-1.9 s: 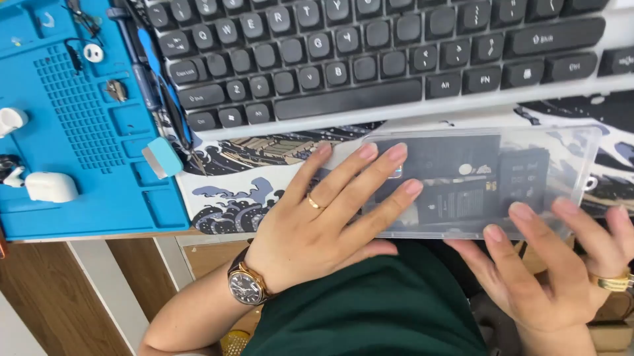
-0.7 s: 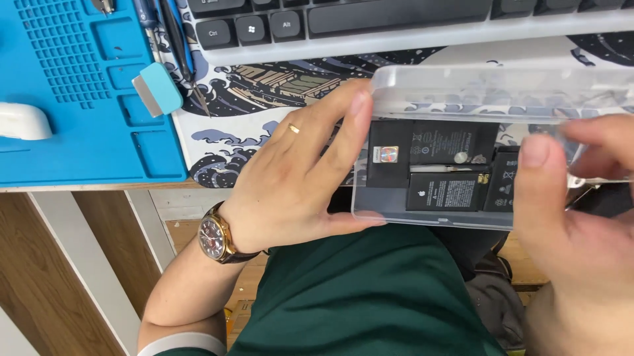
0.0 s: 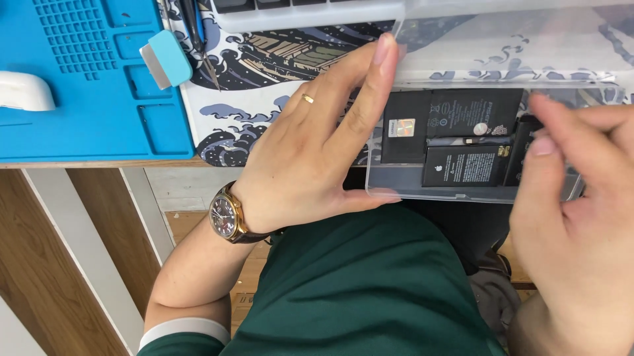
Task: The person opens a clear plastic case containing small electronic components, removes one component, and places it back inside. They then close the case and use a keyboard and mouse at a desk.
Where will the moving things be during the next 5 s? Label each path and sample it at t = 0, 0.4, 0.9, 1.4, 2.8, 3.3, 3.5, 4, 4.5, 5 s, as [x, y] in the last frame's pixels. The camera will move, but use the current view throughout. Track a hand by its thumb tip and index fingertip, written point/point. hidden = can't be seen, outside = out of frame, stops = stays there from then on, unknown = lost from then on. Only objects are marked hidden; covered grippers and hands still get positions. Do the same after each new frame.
clear plastic hinged case: [485, 133] [493, 134] [494, 109] [487, 100] stops
black L-shaped battery with hologram sticker: [454, 117] [456, 114] [498, 128] [528, 215] [510, 218] [511, 211] [521, 208] [499, 207] [499, 205] [508, 204]
left hand: [416, 199]/[387, 60] [411, 192]/[383, 58] [411, 179]/[372, 65] [438, 263]/[449, 143] [470, 255]/[477, 247] [473, 259]/[482, 237] [474, 259]/[488, 232] [397, 207]/[481, 230] [404, 193]/[501, 208] [438, 215]/[459, 191]
right hand: [553, 136]/[539, 98] [553, 161]/[541, 100] [578, 156]/[586, 149] outside [565, 239]/[547, 246] [566, 225]/[553, 231] [575, 217]/[554, 225] [535, 231]/[542, 181] [626, 276]/[578, 219] [585, 236]/outside

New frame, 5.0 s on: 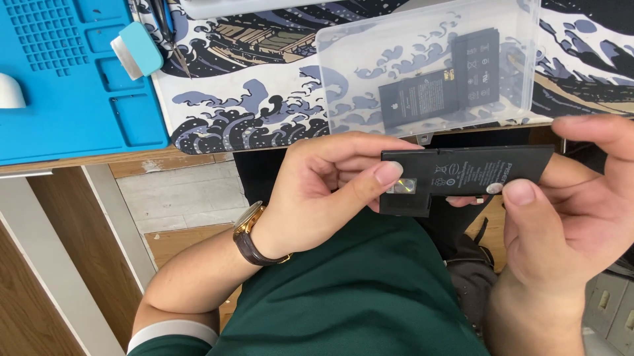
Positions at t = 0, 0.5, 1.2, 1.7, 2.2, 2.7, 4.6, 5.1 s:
black L-shaped battery with hologram sticker: [464, 174] [464, 178] [448, 184] [459, 187] [465, 194] [460, 198] [444, 230] [533, 145]
left hand: [393, 172]/[411, 151] [393, 180]/[412, 168] [398, 187]/[394, 177] [412, 211]/[383, 226] [414, 212]/[387, 230] [421, 236]/[412, 244] [412, 247]/[421, 234] [372, 192]/[375, 117]
right hand: [517, 179]/[566, 130] [492, 179]/[504, 167] [478, 188]/[493, 159] [557, 172]/[509, 136] [560, 178]/[519, 148] [544, 168]/[507, 147] unknown

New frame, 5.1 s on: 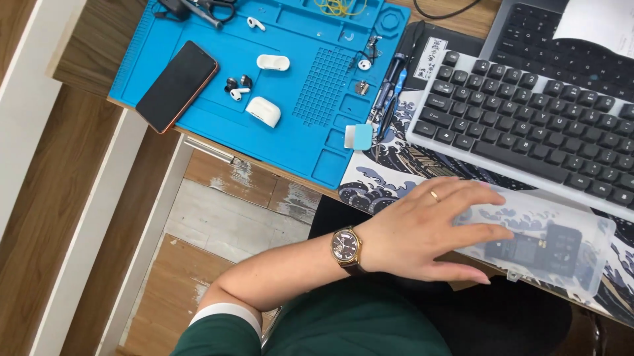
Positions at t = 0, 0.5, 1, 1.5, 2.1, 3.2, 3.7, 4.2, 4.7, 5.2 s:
clear plastic hinged case: [530, 237] [518, 227] [513, 242] [514, 232] [511, 235] [508, 233] [506, 233] [506, 238] [509, 238] [512, 242]
black L-shaped battery with hologram sticker: [606, 306] outside outside [605, 281] [560, 282] [494, 206] stops
black L-shaped battery with Apple logo: [537, 249] [537, 249] [537, 249] [537, 249] [537, 249] [509, 255] [533, 279] [525, 295] [509, 258] [499, 267]
left hand: [485, 280]/[506, 236] [467, 256]/[496, 204] [463, 266]/[483, 200] [463, 188]/[478, 177] [453, 180]/[479, 161] [444, 183]/[478, 176] [452, 184]/[477, 179] [446, 186]/[478, 180] [447, 188]/[486, 175] [438, 195]/[480, 184]

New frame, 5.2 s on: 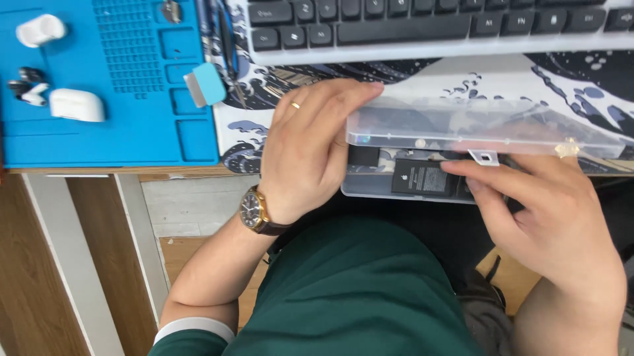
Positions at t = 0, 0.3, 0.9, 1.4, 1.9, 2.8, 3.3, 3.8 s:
clear plastic hinged case: [436, 148] [427, 157] [446, 121] [448, 114] [438, 119] [450, 113] [446, 122] [446, 122]
black L-shaped battery with Apple logo: [436, 178] [453, 145] stops
left hand: [335, 125]/[374, 90] [329, 188]/[382, 132] [394, 177]/[410, 115] [393, 174]/[406, 112] [390, 177]/[400, 113] [398, 177]/[406, 108] [403, 180]/[420, 114] [405, 174]/[424, 113]
right hand: [484, 172]/[452, 171] [477, 179]/[472, 170] [443, 170]/[485, 117] [438, 164]/[486, 113] [427, 170]/[474, 113] [446, 171]/[495, 112] [569, 139]/[603, 90] outside

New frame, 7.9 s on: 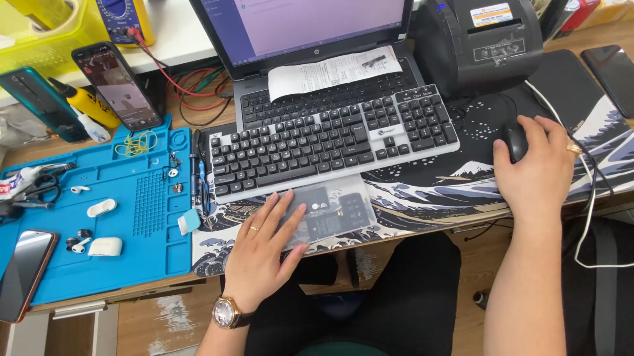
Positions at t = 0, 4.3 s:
left hand: [306, 244]/[305, 206] [281, 221]/[277, 191]

